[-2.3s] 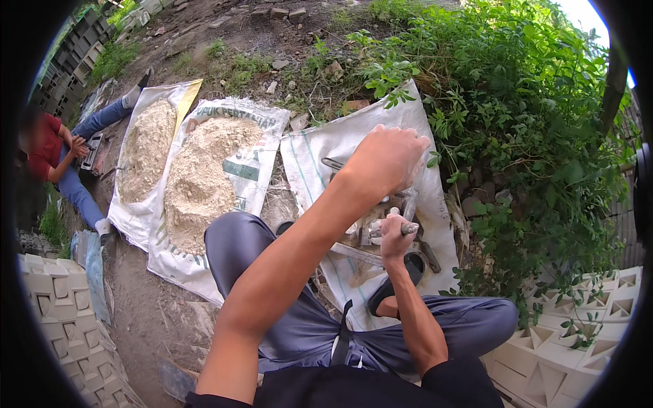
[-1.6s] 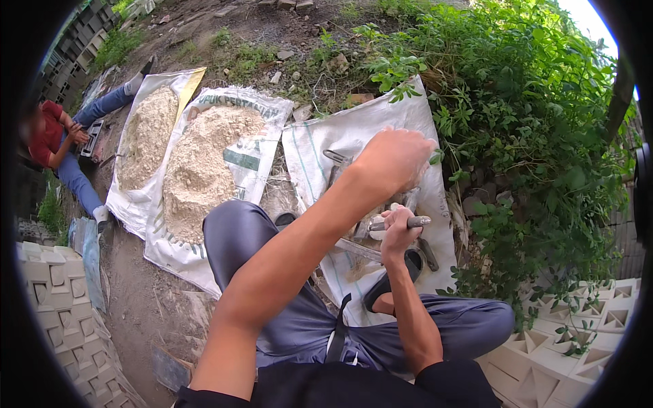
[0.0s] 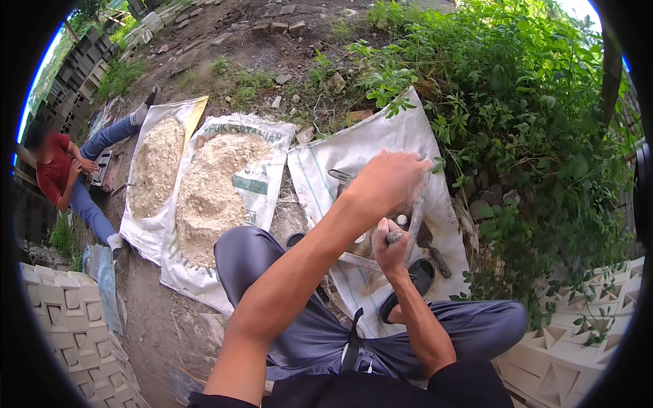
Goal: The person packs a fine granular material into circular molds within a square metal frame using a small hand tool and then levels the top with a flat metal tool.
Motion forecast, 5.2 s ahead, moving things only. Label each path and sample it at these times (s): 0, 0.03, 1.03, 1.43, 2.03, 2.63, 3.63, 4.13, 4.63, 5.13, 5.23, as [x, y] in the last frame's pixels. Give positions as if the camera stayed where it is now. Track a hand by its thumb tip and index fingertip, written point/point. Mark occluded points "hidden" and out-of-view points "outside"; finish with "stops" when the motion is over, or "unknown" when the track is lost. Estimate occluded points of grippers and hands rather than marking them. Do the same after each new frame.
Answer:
metal tamping rod with flat head: [392, 236] [395, 237] [404, 244] [398, 239] [398, 240] [403, 241] [398, 241] [400, 234] [405, 234] [390, 251] [396, 248]
left hand: [420, 184]/[422, 171] [422, 185]/[423, 172] [398, 217]/[401, 209] [393, 231]/[397, 218] [401, 219]/[403, 206] [399, 219]/[400, 206] [325, 234]/[334, 207] [332, 229]/[339, 202] [332, 251]/[342, 200] [334, 245]/[352, 209] [333, 247]/[355, 215]
right hand: [382, 223]/[381, 239] [383, 224]/[383, 240] [394, 227]/[391, 243] [384, 226]/[382, 234] [388, 225]/[387, 238] [399, 225]/[389, 239] [393, 223]/[388, 241] [397, 220]/[392, 237] [394, 223]/[394, 241] [382, 235]/[382, 252] [393, 231]/[391, 251]

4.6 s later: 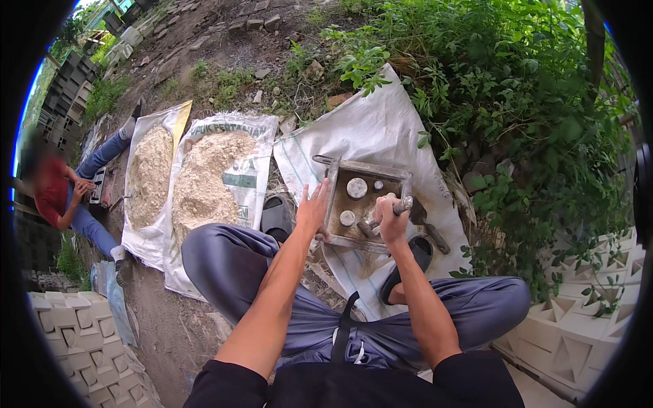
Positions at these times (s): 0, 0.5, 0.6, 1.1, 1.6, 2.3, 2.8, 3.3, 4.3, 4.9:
metal tamping rod with flat head: [391, 212] [377, 232] [382, 228] [372, 233] [379, 238] [388, 245] [406, 246] [389, 246] [396, 246] [393, 244]
left hand: [323, 238]/[328, 186] [326, 233]/[339, 195] [325, 234]/[342, 199] [327, 246]/[345, 213] [328, 247]/[345, 214] [326, 245]/[346, 214] [324, 247]/[345, 215] [325, 247]/[342, 211] [342, 254]/[337, 202] [346, 252]/[326, 194]
right hand: [379, 203]/[381, 221] [366, 215]/[369, 233] [377, 211]/[377, 231] [364, 228]/[365, 237] [374, 229]/[375, 243] [379, 240]/[381, 249] [399, 236]/[399, 247] [393, 239]/[391, 248] stops

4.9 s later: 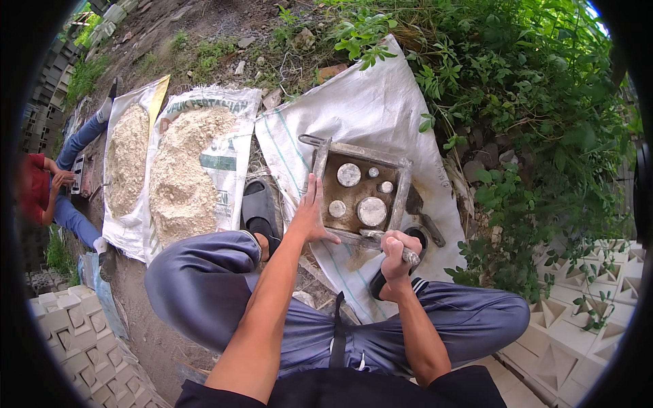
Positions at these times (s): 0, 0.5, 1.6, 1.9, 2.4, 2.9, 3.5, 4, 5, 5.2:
metal tamping rod with flat head: [394, 246] [414, 241] [409, 226] [391, 239] [377, 230] [359, 232] [345, 228] [359, 240] [425, 241] [422, 224]
left hand: [338, 242]/[317, 178] [338, 245]/[321, 180] [338, 241]/[308, 183] [339, 241]/[306, 183] [339, 241]/[307, 183] [341, 241]/[311, 183] [331, 236]/[310, 181] [327, 237]/[302, 181] [332, 233]/[320, 175] [334, 238]/[319, 176]
right hand: [392, 237]/[394, 253] [414, 227]/[407, 243] [404, 209]/[401, 227] [383, 226]/[381, 240] [369, 218]/[370, 235] [353, 216]/[353, 234] [339, 213]/[338, 231] [351, 227]/[352, 244] [420, 216]/[414, 241] [415, 197]/[410, 222]

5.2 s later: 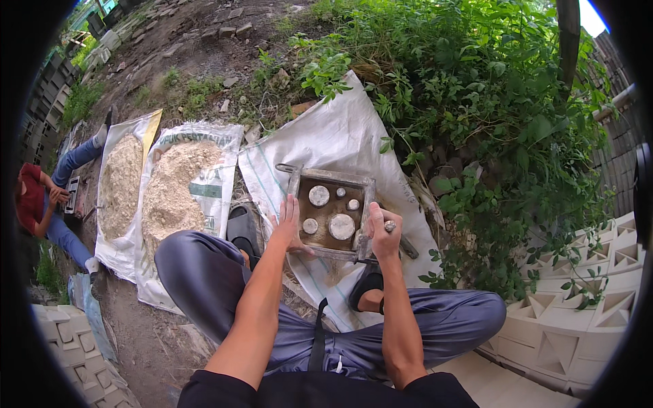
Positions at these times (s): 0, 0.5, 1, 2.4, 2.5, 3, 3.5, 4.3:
metal tamping rod with flat head: [382, 226] [391, 231] [384, 216] [386, 182] [387, 197] [386, 203] [383, 211] [376, 200]
left hand: [311, 255]/[295, 199] [313, 255]/[295, 196] [313, 253]/[295, 194] [311, 256]/[291, 199] [312, 256]/[293, 197] [310, 255]/[291, 198] [314, 250]/[295, 194] [387, 205]/[388, 191]
right hand: [372, 203]/[372, 226] [384, 210]/[384, 238] [379, 194]/[380, 215] [373, 164]/[375, 181] [382, 173]/[380, 189] [374, 183]/[373, 200] [382, 192]/[379, 205] [387, 205]/[383, 193]

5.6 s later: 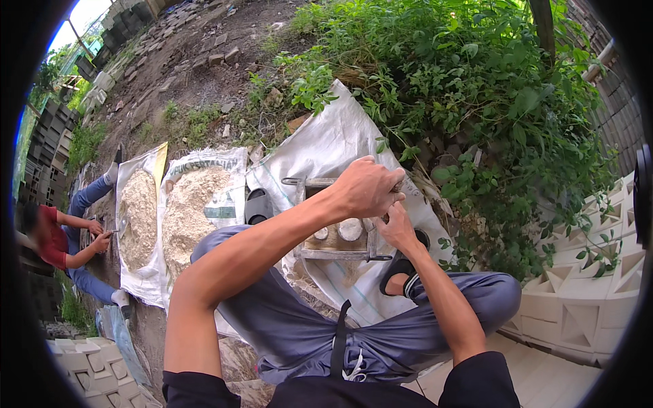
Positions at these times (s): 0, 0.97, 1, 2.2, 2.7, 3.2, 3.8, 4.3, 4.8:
metal tamping rod with flat head: [388, 199] [361, 203] [361, 203] [302, 166] [317, 165] [317, 170] [319, 172] [296, 152] [302, 203]
left hand: [398, 201]/[385, 187] [375, 186]/[362, 180] [375, 188]/[363, 182] [267, 144]/[274, 145] [295, 149]/[299, 148] [300, 152]/[305, 152] [306, 158]/[310, 159] [293, 134]/[291, 144] [299, 192]/[300, 189]
right hand: [373, 215]/[379, 209] [365, 236]/[366, 222] [364, 236]/[366, 222] [344, 196]/[340, 186] [353, 193]/[346, 178] [336, 186]/[329, 171] [347, 188]/[342, 175] [399, 208]/[395, 204] [413, 240]/[414, 228]

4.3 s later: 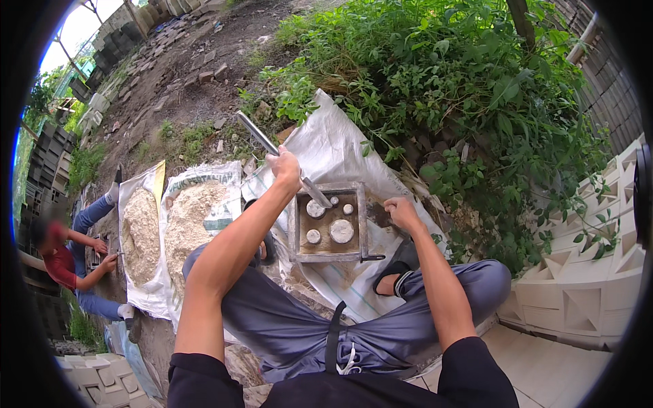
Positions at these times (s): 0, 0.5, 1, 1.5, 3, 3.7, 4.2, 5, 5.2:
metal tamping rod with flat head: [285, 161] [295, 210] [282, 195] [273, 193] [274, 199] [280, 193] [282, 197] [350, 189] [365, 212]
flat metal blade with handle: [385, 219] [385, 219] [394, 225] [329, 226] [338, 218] [338, 217] [337, 216] hidden hidden
left hand: [280, 145]/[279, 154] [292, 200]/[293, 197] [278, 187]/[278, 197] [281, 183]/[272, 196] [270, 181]/[273, 192] [275, 180]/[279, 188] [264, 185]/[276, 191] [355, 196]/[342, 204] [367, 220]/[353, 223]
right hand: [389, 208]/[385, 204] [408, 239]/[408, 227] [389, 216]/[390, 214] [340, 231]/[345, 219] [334, 233]/[335, 225] [336, 233]/[334, 225] [337, 233]/[342, 232] [362, 175]/[367, 165] [373, 182]/[376, 211]

